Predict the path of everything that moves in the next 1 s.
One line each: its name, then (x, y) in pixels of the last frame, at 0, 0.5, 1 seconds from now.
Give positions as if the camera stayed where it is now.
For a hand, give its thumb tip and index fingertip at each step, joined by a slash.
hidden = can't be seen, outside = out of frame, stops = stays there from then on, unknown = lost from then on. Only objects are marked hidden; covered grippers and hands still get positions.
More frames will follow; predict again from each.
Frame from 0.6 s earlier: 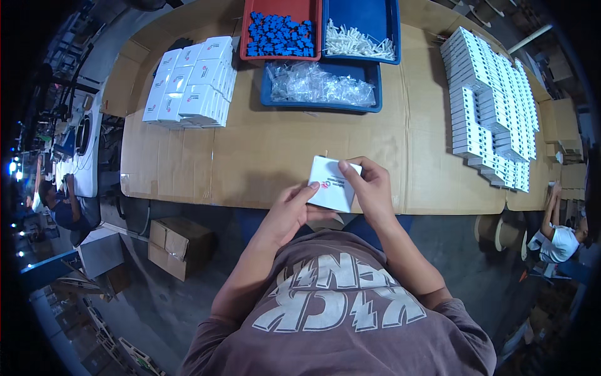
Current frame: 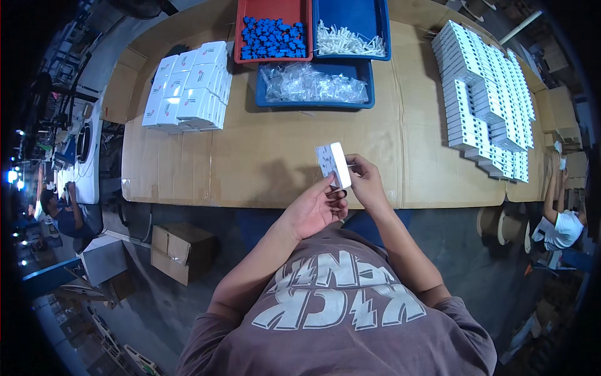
small white printed box: (333, 165) (340, 161) (359, 157)
left hand: (323, 174)/(343, 186) (332, 169)/(340, 175) (354, 181)/(350, 161)
right hand: (342, 166)/(338, 164) (369, 164)/(354, 156) (355, 185)/(380, 140)

